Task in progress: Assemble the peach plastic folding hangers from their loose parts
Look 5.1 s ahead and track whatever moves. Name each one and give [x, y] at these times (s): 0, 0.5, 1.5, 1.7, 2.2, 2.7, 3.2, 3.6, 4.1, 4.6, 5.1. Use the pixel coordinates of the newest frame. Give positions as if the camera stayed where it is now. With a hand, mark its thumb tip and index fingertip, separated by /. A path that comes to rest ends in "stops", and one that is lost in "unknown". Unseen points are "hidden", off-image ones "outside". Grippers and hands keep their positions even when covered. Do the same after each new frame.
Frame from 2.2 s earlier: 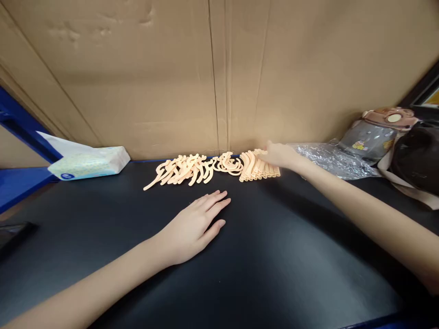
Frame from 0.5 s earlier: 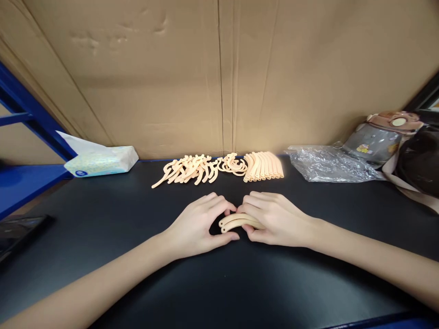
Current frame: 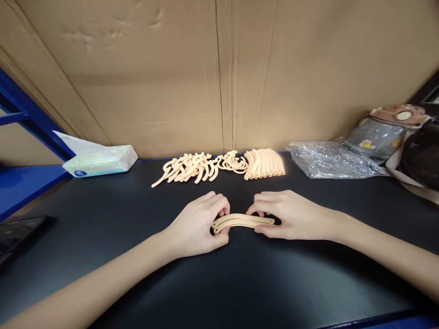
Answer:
peach plastic hanger hook: hidden hidden hidden hidden hidden hidden [238, 179] [219, 199] [216, 204] stops
left hand: [224, 227]/[225, 222] [230, 228]/[231, 223] [236, 223]/[233, 219] [232, 215]/[232, 215] [228, 172]/[232, 166] [235, 161]/[232, 165] [232, 178]/[232, 182] [218, 205]/[221, 208] [217, 210]/[222, 211] [215, 213]/[221, 215] [207, 204]/[218, 206]
right hand: [258, 227]/[250, 222] [260, 237]/[264, 225] [258, 239]/[266, 224] [256, 227]/[268, 223] [256, 211]/[271, 213] [258, 212]/[271, 213] [257, 212]/[271, 213] [256, 211]/[271, 213] [255, 210]/[270, 213] stops

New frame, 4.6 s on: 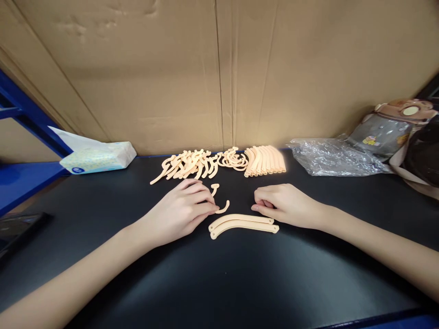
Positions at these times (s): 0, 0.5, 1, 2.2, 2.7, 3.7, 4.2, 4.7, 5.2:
short curved peach hanger pieces: [163, 175] [163, 175] [163, 175] [168, 171] [170, 171] [223, 181] [240, 206] [239, 202] [237, 202]
left hand: [214, 211]/[220, 212] [205, 201]/[217, 203] [155, 175]/[149, 171] [166, 177]/[165, 177] [171, 174]/[167, 172] [209, 192]/[205, 197] [222, 212]/[222, 218] [220, 204]/[225, 207] [220, 204]/[225, 207]
right hand: [254, 206]/[269, 209] [253, 206]/[269, 210] [254, 207]/[270, 211] [254, 206]/[268, 211] [255, 206]/[269, 211] [253, 199]/[250, 175] [251, 210]/[248, 197] stops

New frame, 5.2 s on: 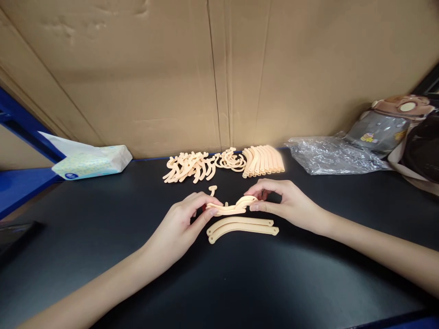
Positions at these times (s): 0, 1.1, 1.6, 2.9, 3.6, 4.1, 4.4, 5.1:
peach plastic hanger hook: [213, 195] [213, 195] [213, 195] [214, 202] [211, 212] [210, 209] [213, 204] [231, 201]
short curved peach hanger pieces: [235, 207] [251, 195] stops
left hand: [218, 207]/[223, 210] [216, 215]/[224, 209] [216, 215]/[225, 211] [211, 206]/[214, 210] [209, 205]/[210, 201] [210, 209]/[204, 213] [213, 205]/[208, 208] [223, 222]/[221, 195]
right hand: [248, 207]/[247, 201] [261, 190]/[261, 191] [261, 190]/[260, 191] [261, 187]/[259, 190] [260, 191]/[260, 195] [260, 192]/[261, 198] [252, 212]/[236, 194] [245, 234]/[235, 226]

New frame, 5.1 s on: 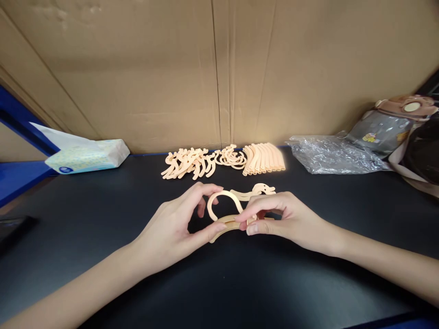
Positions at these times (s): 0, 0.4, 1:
peach plastic hanger hook: [231, 198] [230, 200] [244, 183]
left hand: [222, 220]/[220, 192] [217, 220]/[228, 194] [213, 214]/[223, 195]
right hand: [245, 232]/[234, 224] [244, 234]/[231, 227] [248, 202]/[243, 201]

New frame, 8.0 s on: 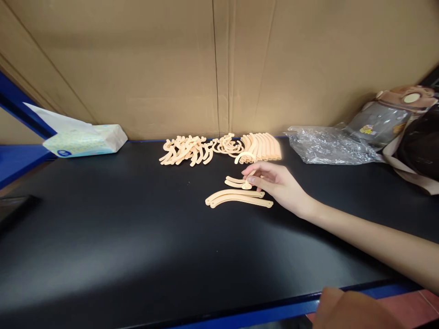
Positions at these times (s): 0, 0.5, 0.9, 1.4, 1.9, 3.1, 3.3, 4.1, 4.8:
long curved peach hanger arm: [241, 198] [241, 198] [241, 198] [241, 198] [241, 198] [236, 198] [210, 210] [184, 192] [205, 195]

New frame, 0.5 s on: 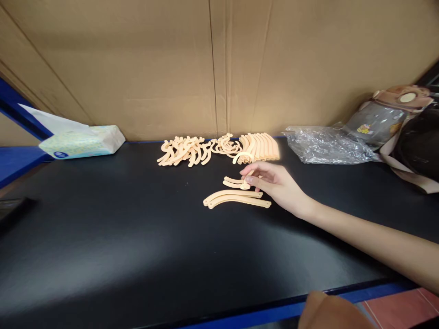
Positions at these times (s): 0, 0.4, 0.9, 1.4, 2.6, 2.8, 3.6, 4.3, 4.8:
long curved peach hanger arm: [239, 199] [239, 199] [239, 199] [239, 199] [233, 199] [208, 211] [182, 193] [203, 196] [207, 195]
right hand: [244, 178]/[241, 176] [245, 176]/[242, 176] [246, 178]/[242, 175] [248, 176]/[245, 175] [243, 177]/[241, 175] [243, 177]/[240, 176] [243, 179]/[241, 177] [239, 185]/[238, 174] [241, 184]/[239, 173]

